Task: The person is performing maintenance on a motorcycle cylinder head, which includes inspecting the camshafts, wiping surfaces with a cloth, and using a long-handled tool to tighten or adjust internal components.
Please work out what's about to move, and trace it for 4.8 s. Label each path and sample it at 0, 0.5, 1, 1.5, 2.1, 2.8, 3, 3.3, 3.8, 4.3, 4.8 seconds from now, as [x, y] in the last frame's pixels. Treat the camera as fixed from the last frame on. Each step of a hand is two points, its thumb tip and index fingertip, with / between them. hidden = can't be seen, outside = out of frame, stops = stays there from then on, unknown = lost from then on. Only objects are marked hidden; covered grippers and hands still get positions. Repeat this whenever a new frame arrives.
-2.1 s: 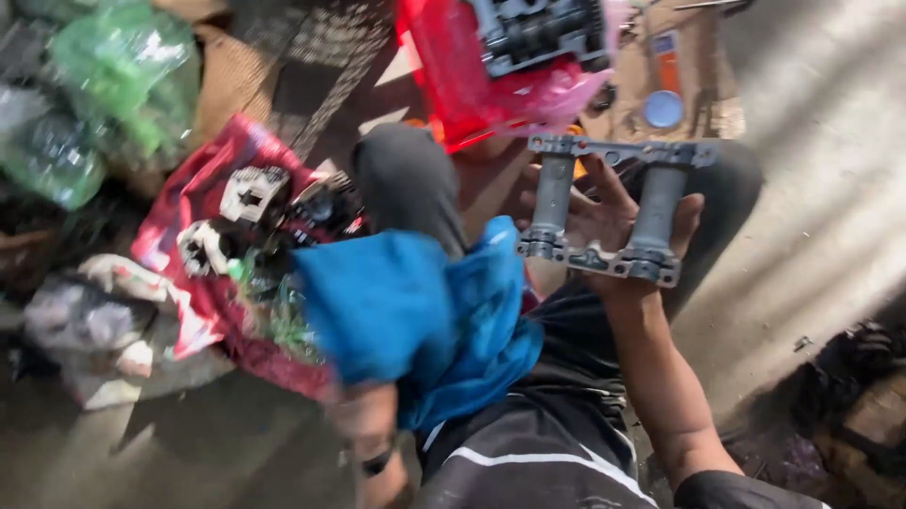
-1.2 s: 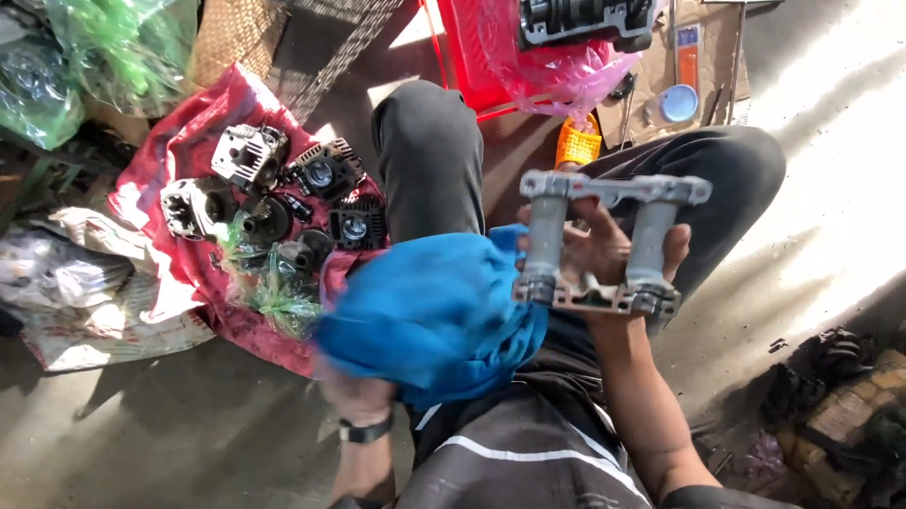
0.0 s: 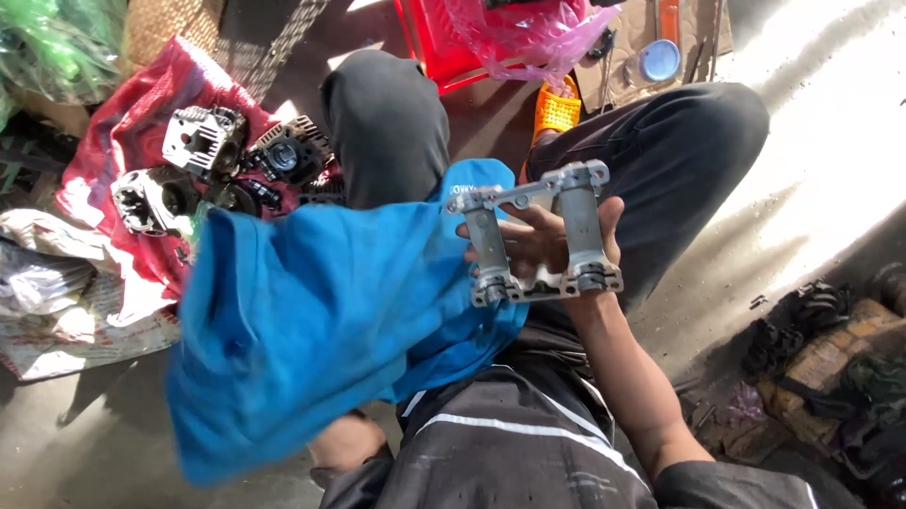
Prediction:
blue cloth: [340, 318] [470, 284] [423, 279] [368, 274] [449, 325] [443, 315] stops
grey metal camshaft holder: [538, 233] [516, 221] [472, 275] [538, 316] [645, 230] [587, 198] [588, 107] outside outside outside outside
left hand: [292, 347]/[290, 326] [283, 450]/[276, 429] unknown
right hand: [635, 201]/[503, 203] [548, 245]/[507, 220] [502, 349]/[477, 249] [539, 327]/[503, 309] [734, 222]/[625, 182] [569, 279]/[615, 106] [578, 188]/[595, 18] outside outside outside outside

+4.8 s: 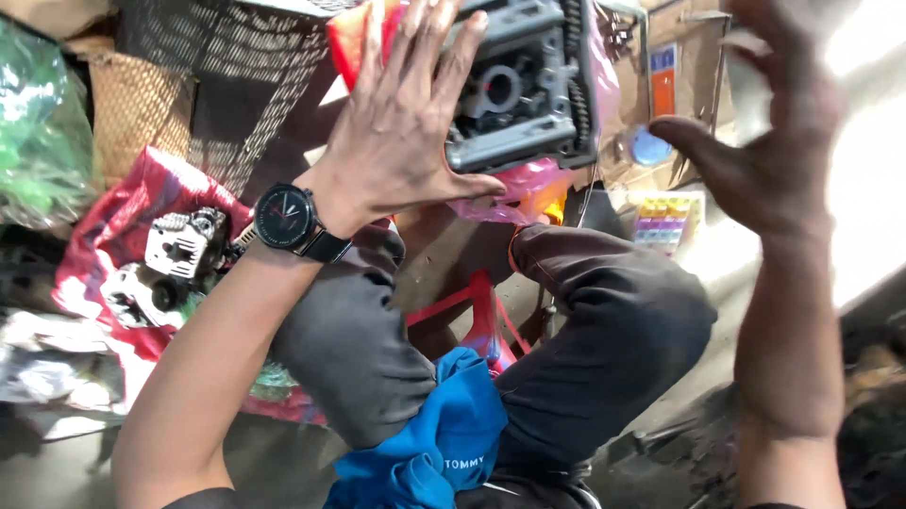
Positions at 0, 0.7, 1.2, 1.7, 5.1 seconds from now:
grey metal camshaft holder: [507, 85] [524, 73] [537, 70] [544, 67] [513, 106]
left hand: [511, 197]/[474, 19] [532, 171]/[535, 6] [548, 164]/[538, 10] [556, 161]/[548, 9] [533, 192]/[489, 28]
right hand: [643, 125]/[741, 6] [584, 147]/[607, 97] [652, 123]/[649, 118] [639, 136]/[633, 135] unknown

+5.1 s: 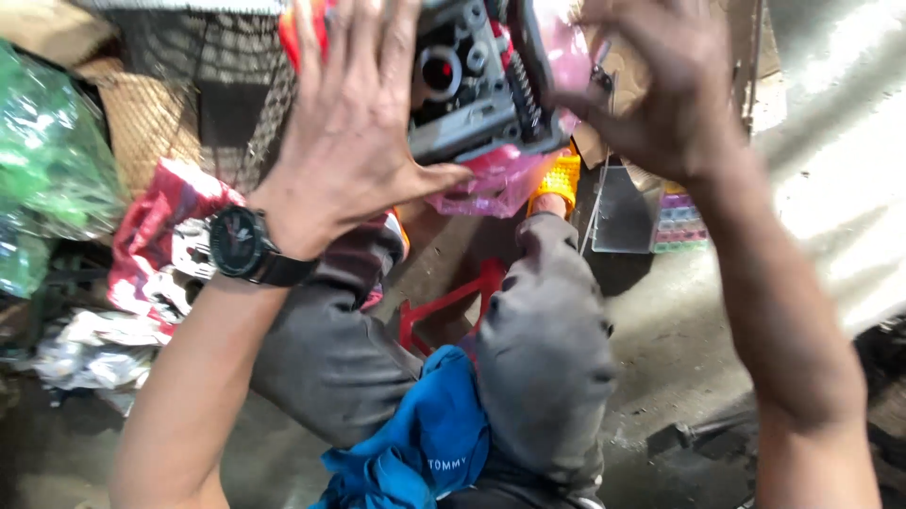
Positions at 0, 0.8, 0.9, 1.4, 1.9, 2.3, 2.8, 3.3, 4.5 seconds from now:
grey metal camshaft holder: [446, 78] [428, 79] [432, 72] [432, 85] [443, 83] [447, 75] [424, 84] [429, 87] [433, 73]
left hand: [486, 176]/outside [508, 143]/outside [514, 134]/outside [514, 141]/outside [504, 150]/outside [492, 151]/outside [472, 160]/outside [486, 146]/outside [495, 135]/outside

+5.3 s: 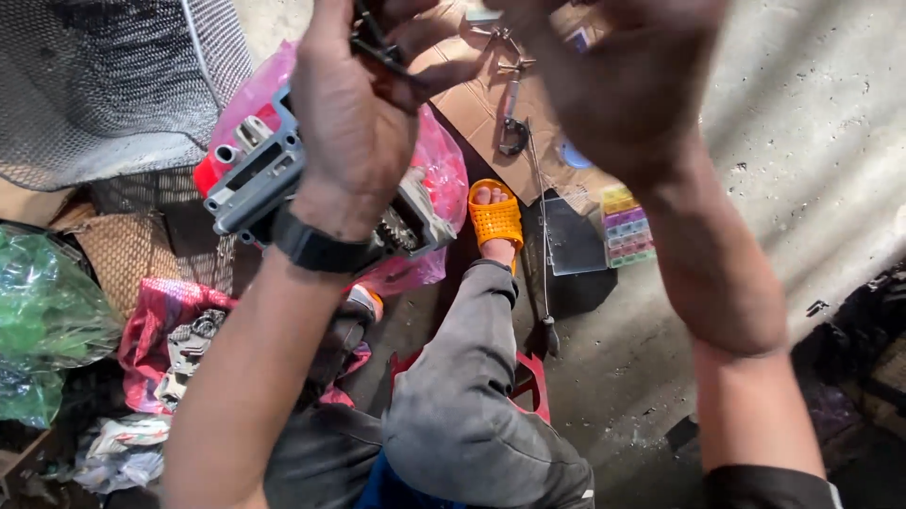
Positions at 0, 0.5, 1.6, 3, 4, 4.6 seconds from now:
handful of metal bolts: [379, 45] [229, 336] [285, 491] [286, 428] [283, 465] [260, 452]
left hand: outside [221, 301]/[260, 286] [335, 470]/[342, 478] [302, 414]/[313, 403] [277, 417]/[277, 378] [268, 441]/[276, 399]

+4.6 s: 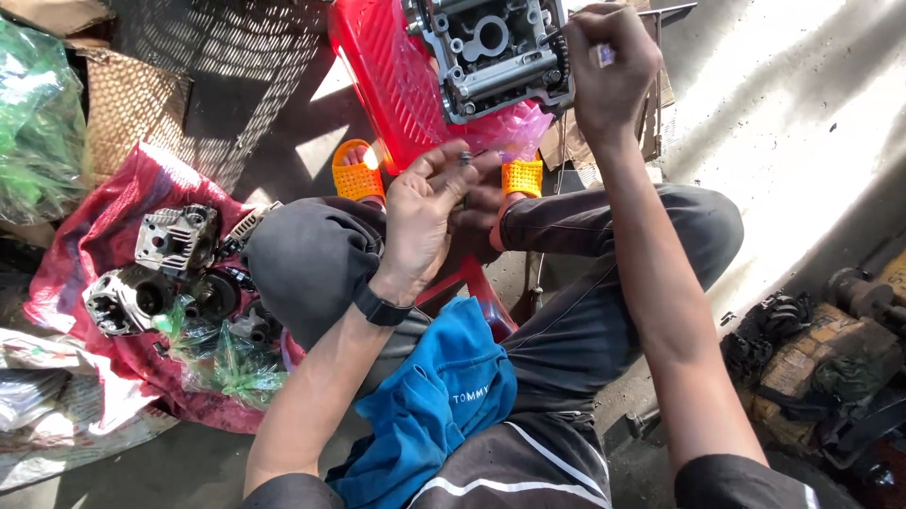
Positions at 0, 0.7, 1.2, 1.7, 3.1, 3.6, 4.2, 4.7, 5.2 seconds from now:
left hand: [470, 169]/[465, 149] [470, 174]/[465, 156] [427, 162]/[418, 134] [450, 157]/[452, 142] [572, 81]/[575, 5] [560, 88]/[562, 19] [512, 170]/[497, 158] [609, 130]/[592, 101] [587, 81]/[572, 27]
right hand: [565, 26]/[577, 33] [510, 127]/[523, 117] [443, 79]/[464, 71] [639, 58]/[649, 49] [545, 256]/[543, 253] [545, 238]/[544, 236] [556, 232]/[553, 228] [569, 215]/[565, 212] [633, 129]/[626, 131]

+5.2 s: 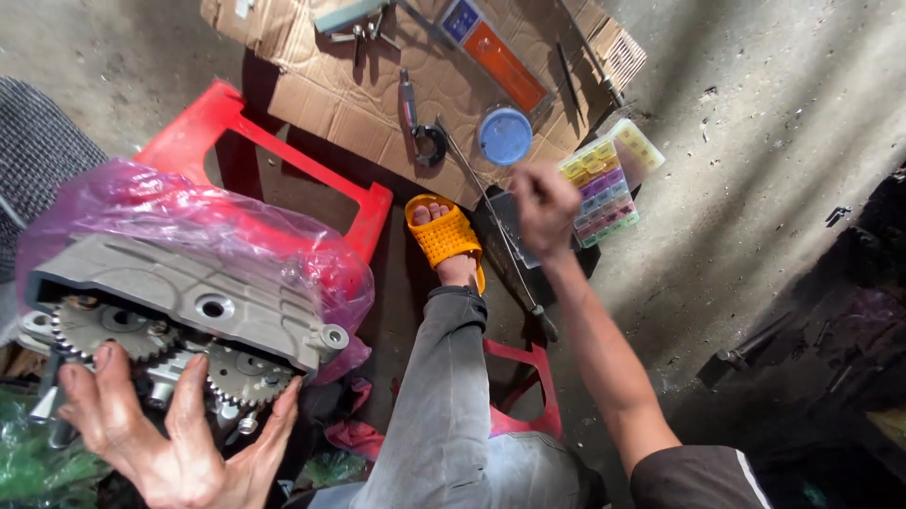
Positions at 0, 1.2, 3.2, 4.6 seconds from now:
long T-handle socket wrench: [592, 49] hidden outside outside
left hand: [292, 382]/[196, 360] [89, 478]/[54, 478] outside outside

